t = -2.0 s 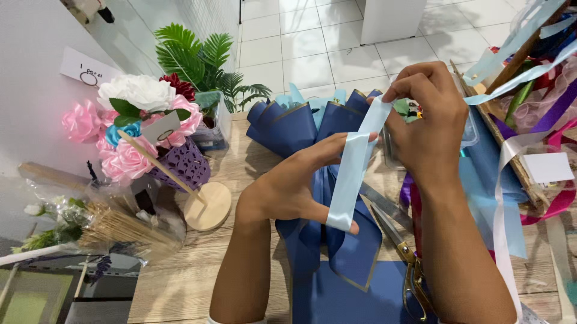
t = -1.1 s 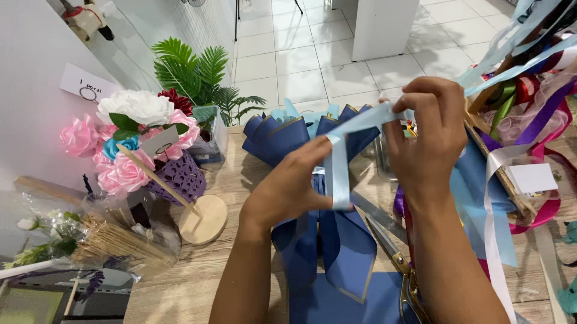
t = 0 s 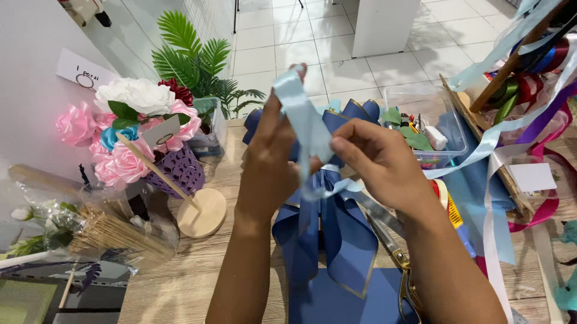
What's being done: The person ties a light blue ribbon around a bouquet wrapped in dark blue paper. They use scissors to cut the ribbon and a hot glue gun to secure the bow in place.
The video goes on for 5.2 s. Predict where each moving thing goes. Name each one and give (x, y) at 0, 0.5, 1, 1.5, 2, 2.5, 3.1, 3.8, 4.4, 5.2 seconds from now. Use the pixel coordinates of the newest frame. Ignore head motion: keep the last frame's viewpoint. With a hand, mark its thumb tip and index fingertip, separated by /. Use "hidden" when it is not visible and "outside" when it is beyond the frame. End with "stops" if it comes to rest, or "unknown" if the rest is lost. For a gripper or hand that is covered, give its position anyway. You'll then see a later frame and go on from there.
light blue satin ribbon: (307, 126) (346, 129) (314, 116) (295, 127) (271, 150) (342, 182) (363, 182) (232, 108) (191, 100) (334, 156)
left hand: (312, 154)/(310, 99) (340, 151)/(342, 131) (332, 139)/(293, 73) (336, 136)/(263, 69) (301, 178)/(287, 73) (342, 251)/(379, 146) (366, 249)/(390, 156) (276, 146)/(239, 108) (182, 114)/(149, 80) (367, 153)/(351, 115)
right hand: (331, 140)/(333, 155) (350, 127)/(357, 92) (355, 158)/(356, 160) (345, 204)/(357, 208) (358, 195)/(349, 193) (403, 114)/(390, 107) (410, 106)/(400, 94) (342, 140)/(342, 131) (442, 122)/(416, 91) (378, 145)/(362, 115)

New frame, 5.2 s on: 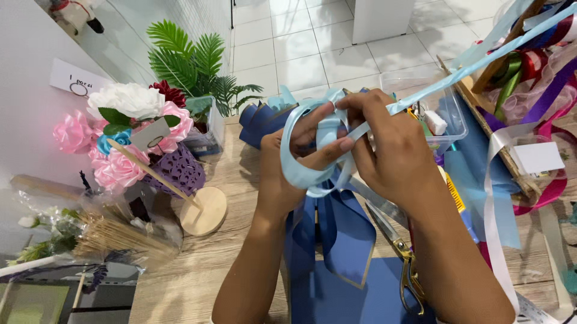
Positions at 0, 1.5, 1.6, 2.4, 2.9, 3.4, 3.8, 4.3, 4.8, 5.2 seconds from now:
light blue satin ribbon: (317, 148) (315, 166) (311, 160) (303, 159) (297, 153) (299, 160) (298, 158) (325, 173) (342, 177) (323, 167)
gold-handled scissors: (401, 248) (407, 255) (421, 263) (389, 244) (405, 244) (402, 227) (414, 226) (449, 145) (451, 141) (441, 175)
left hand: (349, 144)/(334, 106) (339, 159)/(335, 114) (330, 154)/(324, 111) (332, 166)/(330, 121) (328, 169)/(325, 115) (335, 173)/(338, 130) (333, 159)/(332, 126) (376, 188)/(374, 151) (376, 180)/(375, 155) (355, 163)/(359, 156)
right hand: (362, 135)/(342, 106) (426, 299)/(434, 295) (436, 298)/(441, 300) (420, 305)/(414, 315) (436, 306)/(446, 323) (431, 284)/(435, 302) (407, 273)/(433, 289) (385, 164)/(389, 175) (374, 177)/(379, 186) (411, 219)/(411, 248)

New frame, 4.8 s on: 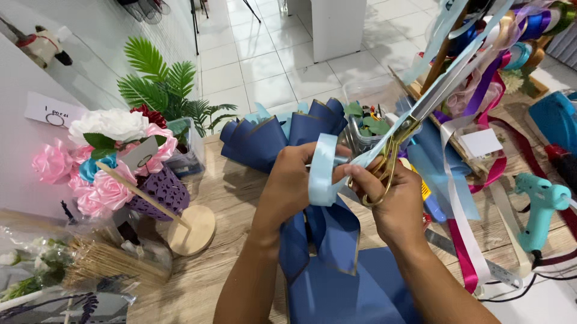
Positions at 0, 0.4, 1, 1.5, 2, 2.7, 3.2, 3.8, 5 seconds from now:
light blue satin ribbon: (323, 171) (306, 163) (294, 163) (293, 162) (291, 161) (291, 161) (291, 162) (292, 164) (291, 157)
gold-handled scissors: (406, 128) (401, 157) (370, 209) (372, 207) (372, 208) (372, 205) (372, 205) (370, 203) (365, 203)
left hand: (352, 168)/(349, 148) (333, 156)/(335, 150) (325, 154)/(326, 147) (321, 153)/(322, 147) (322, 153)/(324, 147) (322, 153)/(322, 145) (323, 156)/(324, 146) (326, 158)/(327, 148) (318, 200)/(304, 111)
right hand: (350, 168)/(355, 175) (384, 197)/(389, 224) (385, 250)/(406, 261) (387, 247)/(412, 255) (383, 246)/(408, 257) (379, 244)/(409, 256) (378, 243)/(407, 256) (379, 243)/(408, 258) (335, 169)/(328, 139)

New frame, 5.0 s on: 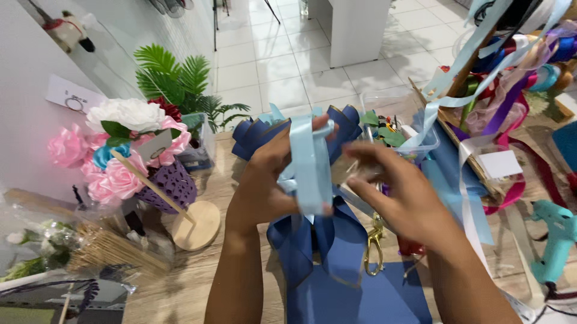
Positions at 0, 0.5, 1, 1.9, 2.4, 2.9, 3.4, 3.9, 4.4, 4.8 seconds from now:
light blue satin ribbon: (309, 167) (292, 168) (323, 190) (310, 154) (322, 148) (319, 152) (307, 140) (305, 137) (287, 144) (294, 145)
left hand: (333, 213)/(326, 121) (279, 228)/(321, 139) (320, 256)/(346, 190) (340, 186)/(302, 127) (353, 189)/(317, 141) (356, 186)/(323, 122) (330, 159)/(314, 130) (325, 167)/(311, 131) (285, 151)/(282, 140) (319, 155)/(288, 126)
right hand: (351, 182)/(345, 150) (329, 143)/(311, 132) (348, 125)/(343, 122) (352, 174)/(344, 173) (354, 149)/(349, 153) (345, 147)/(334, 154) (328, 170)/(329, 137) (312, 181)/(308, 177) (329, 194)/(329, 199) (322, 205)/(314, 203)

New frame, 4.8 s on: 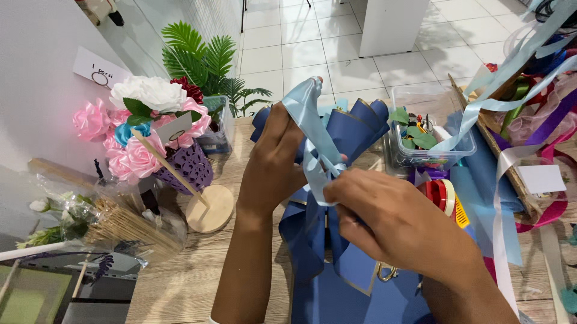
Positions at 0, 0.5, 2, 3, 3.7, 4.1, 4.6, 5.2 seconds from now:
light blue satin ribbon: (316, 140) (317, 142) (312, 155) (295, 135) (307, 129) (349, 150) (354, 152) (316, 138)
left hand: (341, 152)/(312, 119) (354, 161)/(308, 91) (331, 149)/(319, 102) (339, 142)/(268, 72) (332, 141)/(287, 85) (374, 194)/(342, 125) (385, 199)/(356, 117) (342, 167)/(307, 98)
right hand: (340, 208)/(332, 205) (361, 230)/(356, 233) (342, 197)/(331, 186) (349, 220)/(335, 203) (351, 210)/(317, 211) (414, 110)/(404, 90) (427, 92)/(444, 95) (451, 113)/(490, 81)

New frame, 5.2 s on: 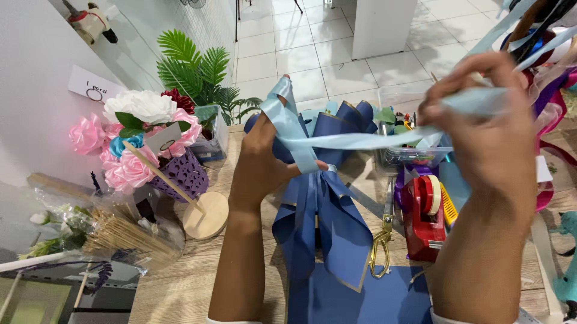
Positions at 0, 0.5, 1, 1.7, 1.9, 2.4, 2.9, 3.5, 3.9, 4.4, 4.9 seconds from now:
light blue satin ribbon: (298, 140) (322, 145) (308, 144) (329, 158) (343, 158) (346, 162) (289, 149) (303, 149) (302, 157) (318, 152) (336, 149)
left hand: (326, 167)/(288, 103) (351, 187)/(328, 135) (334, 185)/(305, 106) (354, 207)/(333, 142) (368, 209)/(345, 128) (379, 213)/(353, 118) (326, 183)/(274, 95) (335, 185)/(291, 103) (334, 178)/(287, 98) (336, 175)/(317, 139) (360, 177)/(332, 112)
right hand: (420, 110)/(452, 79) (332, 169)/(336, 165) (369, 130)/(376, 133) (366, 107)/(383, 98) (361, 105)/(378, 107) (395, 88)/(412, 100) (384, 145)/(364, 151) (354, 170)/(368, 171) (362, 218)/(360, 213) (399, 138)/(374, 119) (349, 116)/(354, 108)

